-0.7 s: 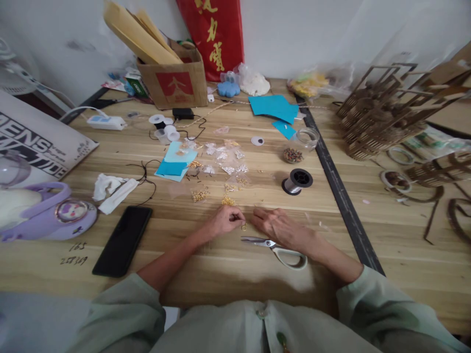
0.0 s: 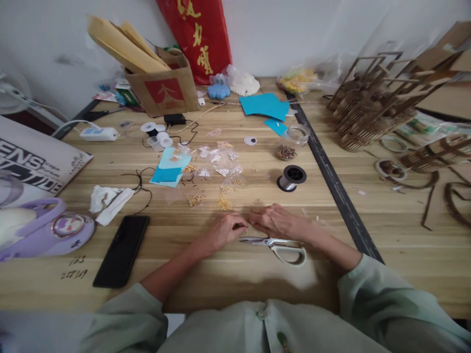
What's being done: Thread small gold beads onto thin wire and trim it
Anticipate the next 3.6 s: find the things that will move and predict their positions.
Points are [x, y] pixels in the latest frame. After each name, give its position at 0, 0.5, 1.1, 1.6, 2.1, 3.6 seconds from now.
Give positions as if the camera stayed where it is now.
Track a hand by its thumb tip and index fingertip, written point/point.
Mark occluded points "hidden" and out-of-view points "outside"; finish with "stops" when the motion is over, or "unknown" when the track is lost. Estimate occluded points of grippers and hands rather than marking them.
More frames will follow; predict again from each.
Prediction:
thin wire strung with gold beads: [244, 232] [246, 223] [246, 215] [249, 214] [251, 218] [244, 221]
left hand: [246, 229]/[249, 230] [247, 217]/[244, 219] [243, 202]/[241, 206] [253, 208]/[249, 209] [249, 203]/[245, 206] [250, 209]/[246, 212]
right hand: [254, 223]/[254, 226] [257, 218]/[255, 220] [257, 209]/[254, 213] [258, 208]/[255, 211] [256, 216]/[255, 220] [253, 211]/[252, 214]

